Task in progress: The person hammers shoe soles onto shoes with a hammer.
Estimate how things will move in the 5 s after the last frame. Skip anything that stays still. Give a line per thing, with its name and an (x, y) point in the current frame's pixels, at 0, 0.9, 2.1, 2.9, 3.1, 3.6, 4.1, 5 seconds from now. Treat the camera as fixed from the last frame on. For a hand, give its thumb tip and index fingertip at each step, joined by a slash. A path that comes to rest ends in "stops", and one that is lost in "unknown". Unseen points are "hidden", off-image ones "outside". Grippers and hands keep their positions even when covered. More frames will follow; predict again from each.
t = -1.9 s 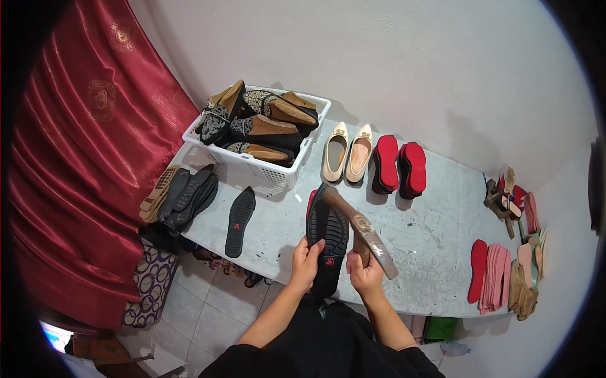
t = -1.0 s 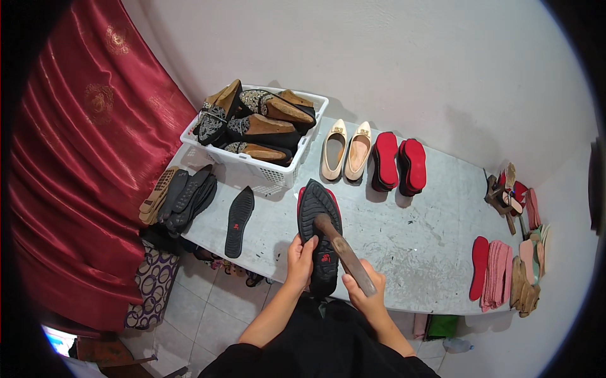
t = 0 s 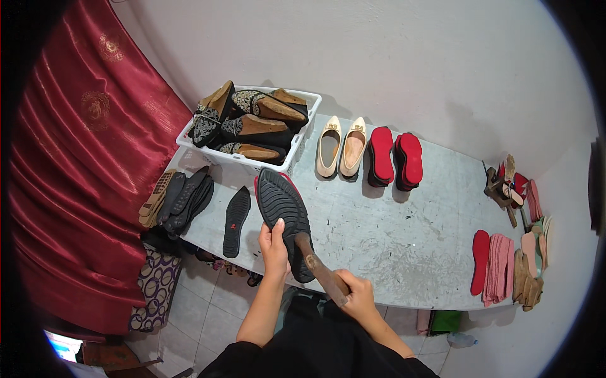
hammer with wooden handle: (317, 267) (327, 284) (352, 241) (362, 232) (349, 245) (330, 263) (333, 269) (323, 290)
black sole with red insole attached: (286, 222) (260, 212) (306, 230) (320, 243) (317, 246) (308, 244) (295, 238) (271, 225)
left hand: (280, 221)/(282, 213) (245, 208)/(247, 198) (301, 231)/(303, 223) (314, 247)/(316, 237) (311, 249)/(312, 239) (303, 246)/(305, 237) (287, 237)/(292, 231) (260, 221)/(265, 215)
right hand: (327, 287)/(332, 279) (330, 302)/(332, 291) (342, 264)/(348, 254) (344, 257)/(350, 247) (337, 273)/(341, 261) (327, 286)/(335, 279) (333, 288)/(338, 280) (331, 307)/(334, 297)

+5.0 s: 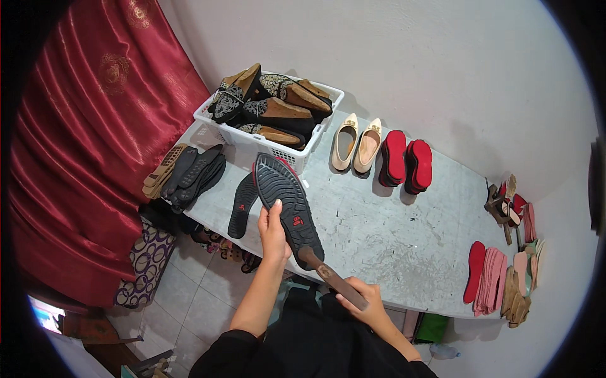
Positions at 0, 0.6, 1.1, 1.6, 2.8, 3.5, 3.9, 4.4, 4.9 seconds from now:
hammer with wooden handle: (331, 278) (331, 279) (339, 253) (361, 239) (357, 250) (346, 275) (331, 278) (348, 253) (359, 204)
black sole with red insole attached: (288, 208) (285, 206) (305, 212) (336, 227) (313, 213) (283, 199) (284, 200) (310, 210) (331, 220)
left hand: (277, 202)/(282, 197) (274, 200)/(279, 195) (297, 208)/(302, 203) (331, 225)/(334, 220) (306, 210)/(311, 205) (269, 193)/(275, 188) (273, 194)/(277, 188) (303, 210)/(307, 203) (325, 222)/(327, 216)
right hand: (338, 295)/(342, 286) (342, 297)/(346, 291) (342, 276)/(347, 267) (355, 263)/(362, 255) (346, 272)/(349, 267) (342, 295)/(345, 287) (338, 295)/(342, 289) (350, 272)/(354, 265) (355, 236)/(359, 225)

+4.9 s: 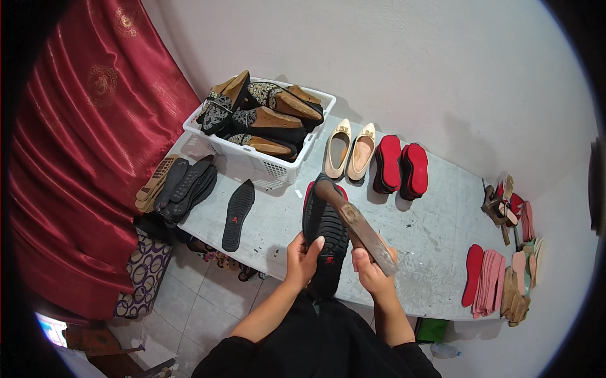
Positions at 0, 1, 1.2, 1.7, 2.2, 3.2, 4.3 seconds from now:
hammer with wooden handle: (354, 219) (350, 226) (355, 213) (345, 261) (333, 291) (357, 274) (335, 273)
black sole with red insole attached: (326, 234) (324, 230) (324, 230) (303, 218) (295, 215) (307, 223) (295, 213)
left hand: (320, 237)/(322, 230) (317, 230)/(319, 224) (317, 232)/(319, 225) (297, 215)/(301, 210) (285, 209)/(290, 204) (300, 219)/(304, 213) (285, 208)/(290, 202)
right hand: (350, 252)/(354, 241) (349, 257)/(354, 248) (353, 248)/(357, 240) (346, 281)/(350, 279) (341, 308)/(344, 299) (353, 295)/(357, 287) (334, 296)/(339, 287)

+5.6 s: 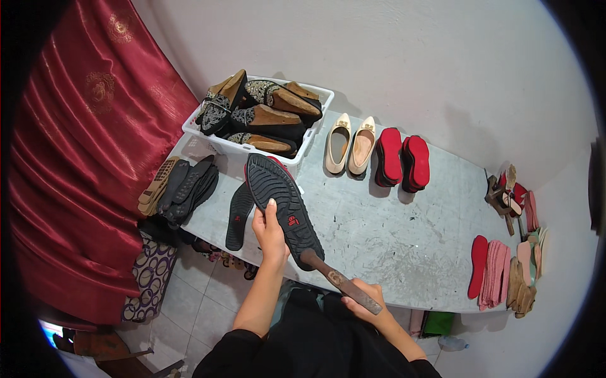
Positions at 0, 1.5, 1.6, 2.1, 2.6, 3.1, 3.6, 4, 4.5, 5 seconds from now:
hammer with wooden handle: (341, 282) (351, 233) (358, 217) (359, 236) (333, 270) (344, 281) (331, 294) (336, 267) (338, 233) (340, 202)
black sole with red insole attached: (283, 209) (328, 237) (332, 236) (316, 229) (301, 211) (285, 211) (289, 218) (291, 223) (314, 231) (323, 234)
left hand: (271, 202)/(276, 195) (323, 235)/(325, 232) (328, 236)/(330, 234) (309, 225)/(313, 221) (290, 206)/(296, 201) (275, 204)/(279, 199) (277, 212)/(281, 204) (280, 218)/(285, 212) (303, 224)/(307, 224) (314, 228)/(316, 225)
right hand: (340, 301)/(343, 291) (348, 263)/(353, 253) (349, 250)/(352, 243) (363, 263)/(356, 263) (344, 288)/(347, 280) (352, 301)/(353, 296) (344, 309)/(347, 300) (342, 285)/(343, 280) (344, 257)/(345, 252) (352, 229)/(349, 227)

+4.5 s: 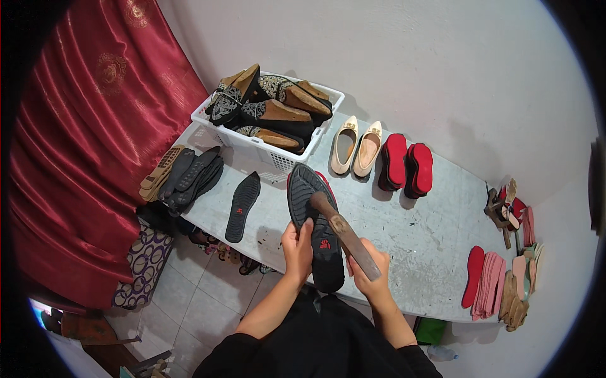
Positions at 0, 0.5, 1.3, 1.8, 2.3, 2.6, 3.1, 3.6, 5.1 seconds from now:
hammer with wooden handle: (342, 229) (347, 198) (362, 241) (349, 248) stops
black sole with red insole attached: (318, 226) (326, 229) (306, 213) (296, 202) (312, 200) (315, 202) (306, 211) (305, 211) (380, 171)
left hand: (307, 218)/(311, 218) (318, 222)/(320, 220) (298, 207)/(303, 202) (288, 197)/(294, 194) (305, 194)/(310, 192) (308, 198)/(314, 197) (293, 191)/(300, 190) (289, 190)/(281, 174) (369, 137)/(363, 127)
right hand: (346, 253)/(347, 248) (357, 226)/(353, 223) (361, 254)/(371, 251) (350, 257)/(361, 252) (337, 246)/(360, 225) (302, 255)/(324, 221) (301, 269)/(314, 231) (315, 262)/(318, 243) (385, 205)/(392, 203)

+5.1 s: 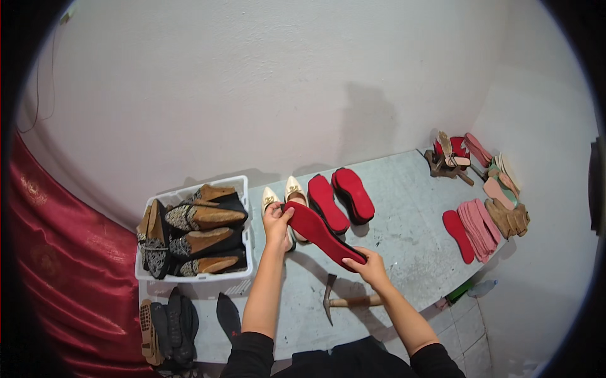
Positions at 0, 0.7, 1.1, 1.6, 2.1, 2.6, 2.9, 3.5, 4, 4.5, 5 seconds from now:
black sole with red insole attached: (322, 234) (326, 207) (329, 207) (329, 202) stops
red insole: (459, 235) (459, 235) (459, 235) (459, 235) (459, 235) (459, 235) (459, 235) (456, 232) (453, 231) (438, 227) (366, 271)
left hand: (292, 208)/(282, 201) (319, 182)/(311, 176) (322, 184)/(314, 176) (332, 198)/(324, 184) (324, 212)/(321, 207) (347, 292)/(346, 292) (380, 285)/(380, 283) (443, 267)/(441, 249) (440, 268)/(439, 253) (421, 267)/(417, 255) (359, 288)/(357, 281)
right hand: (344, 259)/(349, 251) (337, 217)/(343, 215) (338, 218)/(346, 209) (329, 226)/(340, 210) (343, 250)/(353, 231) (416, 326)/(434, 317) (443, 301)/(459, 290) (451, 255)/(460, 239) (453, 257)/(459, 241) (438, 255)/(444, 236) (360, 295)/(357, 281)

